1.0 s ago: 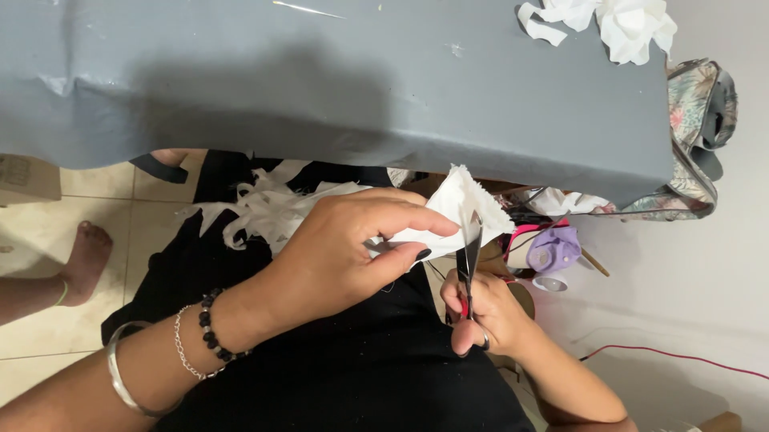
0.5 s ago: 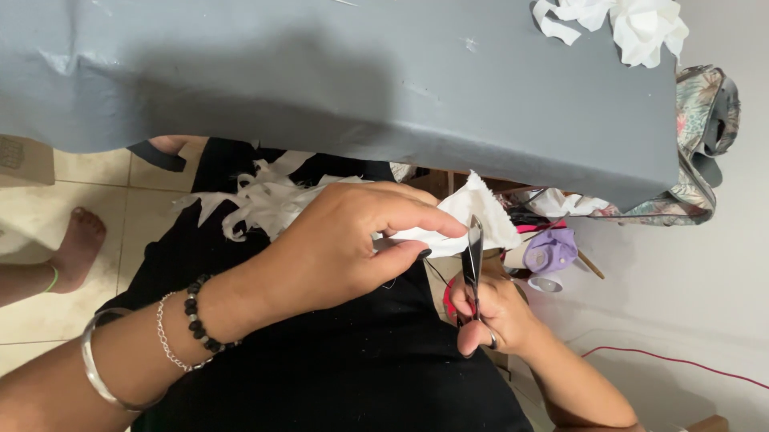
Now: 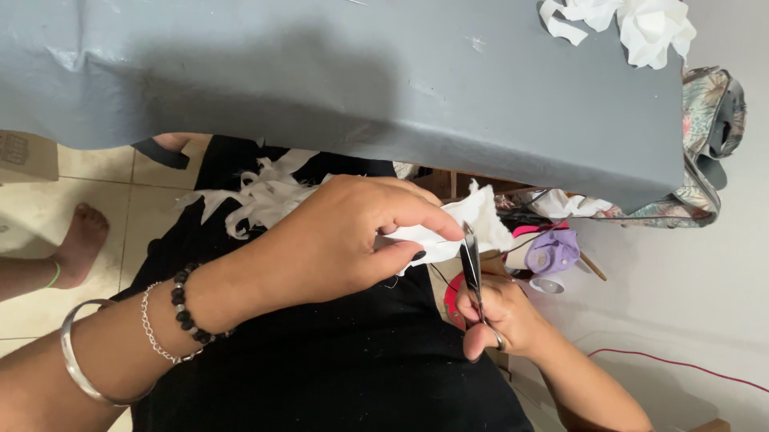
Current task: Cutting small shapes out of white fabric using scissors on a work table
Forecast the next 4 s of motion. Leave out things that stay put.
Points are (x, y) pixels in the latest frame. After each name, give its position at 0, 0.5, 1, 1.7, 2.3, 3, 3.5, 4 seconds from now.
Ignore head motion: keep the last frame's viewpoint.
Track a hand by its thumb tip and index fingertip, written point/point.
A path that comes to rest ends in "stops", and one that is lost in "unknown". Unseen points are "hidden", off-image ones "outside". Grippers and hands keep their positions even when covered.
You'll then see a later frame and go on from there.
red-handled scissors: (473, 286) (465, 271) (463, 274) (440, 272) (433, 245) outside hidden hidden
small white fabric piece: (447, 230) (437, 251) (424, 249) (394, 265) (357, 316) (315, 304) (382, 273) (413, 265)
long ragged white fabric scrap: (262, 198) (262, 198) (262, 198) (262, 198) (262, 198) (750, 162) hidden hidden
left hand: (412, 248)/(457, 238) (419, 265)/(458, 252) (398, 262)/(445, 249) (368, 281)/(422, 271) (338, 322)/(358, 322) (296, 313)/(299, 307) (370, 290)/(379, 264) (399, 279)/(412, 261)
right hand: (475, 349)/(479, 318) (476, 342)/(464, 304) (472, 343)/(472, 310) (456, 339)/(451, 297) (410, 271)/(413, 238) (720, 136)/(714, 128) unknown

